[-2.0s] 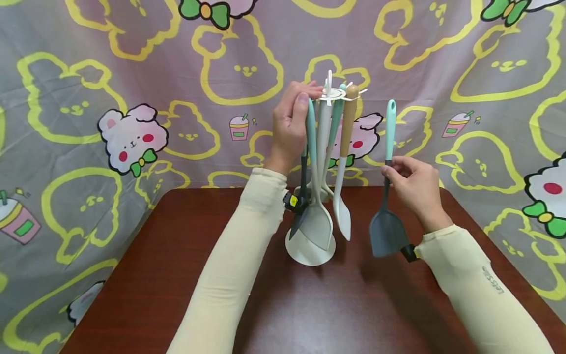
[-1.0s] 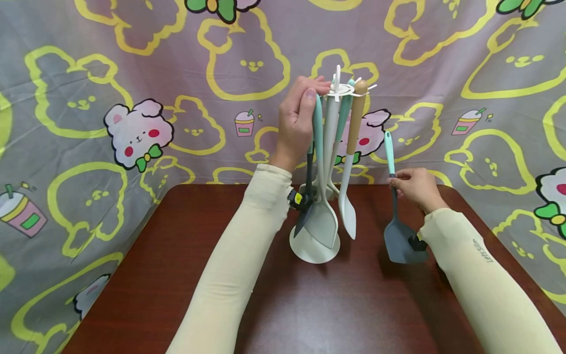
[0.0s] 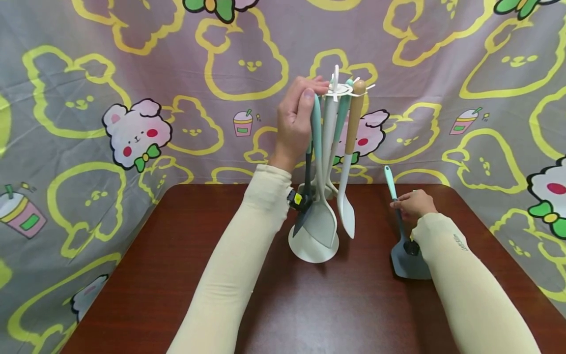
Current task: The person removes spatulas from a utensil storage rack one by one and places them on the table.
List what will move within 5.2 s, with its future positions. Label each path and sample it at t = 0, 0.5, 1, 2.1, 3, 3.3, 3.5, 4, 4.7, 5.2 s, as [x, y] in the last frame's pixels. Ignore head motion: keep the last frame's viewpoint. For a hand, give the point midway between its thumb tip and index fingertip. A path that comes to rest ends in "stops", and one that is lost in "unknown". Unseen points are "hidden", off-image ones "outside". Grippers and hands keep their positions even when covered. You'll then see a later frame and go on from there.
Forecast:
dark gray spatula with mint handle: [401, 224] [398, 228] [402, 233] [408, 231] [411, 233] [410, 232] [408, 227] stops
right hand: [394, 206] [394, 213] [399, 224] [407, 226] [407, 227] [408, 220] [411, 215] [396, 187] [384, 169] [371, 150]

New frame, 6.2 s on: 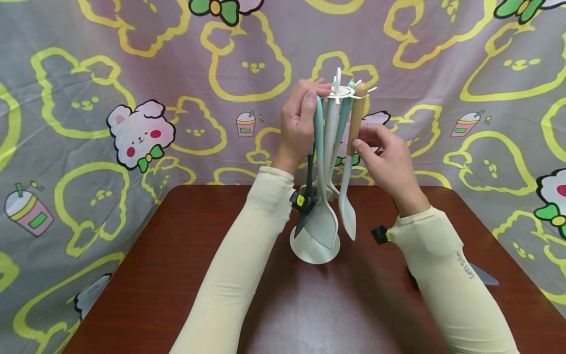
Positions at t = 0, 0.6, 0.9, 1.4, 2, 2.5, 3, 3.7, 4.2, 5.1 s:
white spatula with wooden handle: [348, 162] [349, 163] [347, 163] [348, 164] [348, 165] [349, 164] [349, 164] [352, 163] [356, 163] [364, 160]
right hand: [355, 135] [346, 141] [345, 143] [344, 147] [345, 148] [345, 148] [345, 148] [348, 145] [351, 143] [362, 138]

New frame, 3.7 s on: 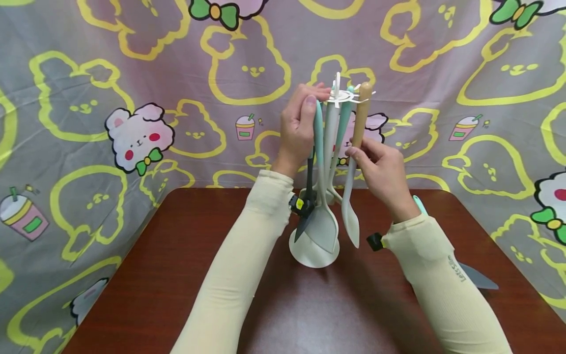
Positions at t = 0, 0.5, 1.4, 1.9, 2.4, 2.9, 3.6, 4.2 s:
white spatula with wooden handle: [352, 166] [355, 166] [363, 163] [367, 170] [371, 172] [373, 181] [376, 199] [379, 220]
right hand: [347, 148] [351, 146] [361, 141] [365, 146] [370, 148] [372, 153] [371, 170] [373, 193]

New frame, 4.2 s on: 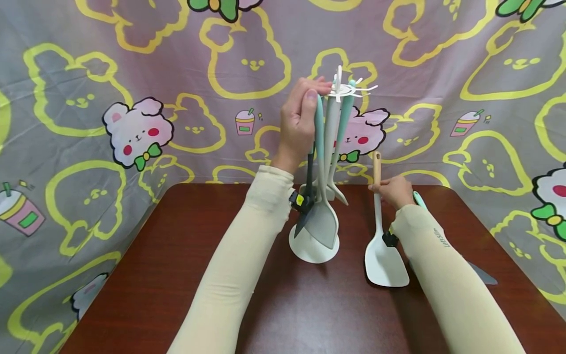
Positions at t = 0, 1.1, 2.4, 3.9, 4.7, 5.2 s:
white spatula with wooden handle: [378, 216] [380, 231] [385, 230] stops
right hand: [373, 189] [376, 212] [379, 217] [380, 209] [366, 177] [360, 157]

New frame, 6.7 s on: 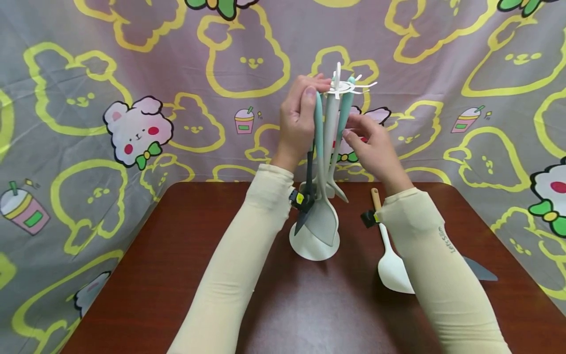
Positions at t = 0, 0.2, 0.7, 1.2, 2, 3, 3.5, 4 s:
white spatula with mint handle: [338, 144] [338, 144] [339, 143] [341, 145] [345, 149] [348, 151] stops

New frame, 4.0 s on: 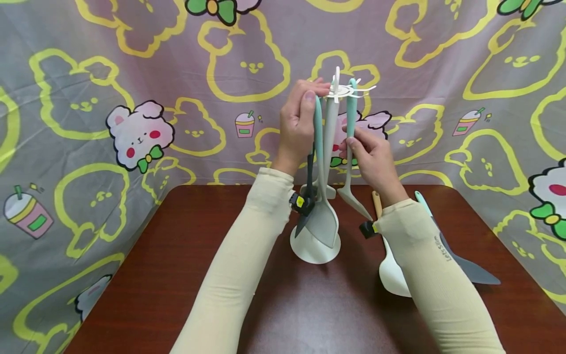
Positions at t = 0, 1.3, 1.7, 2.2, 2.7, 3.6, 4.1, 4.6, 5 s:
white spatula with mint handle: [349, 153] [353, 150] [355, 151] [360, 155] [362, 159] [362, 179] [356, 197] [352, 220] [349, 231]
right hand: [345, 133] [348, 127] [351, 128] [356, 132] [358, 137] [360, 155] [353, 172] [346, 194] [342, 207]

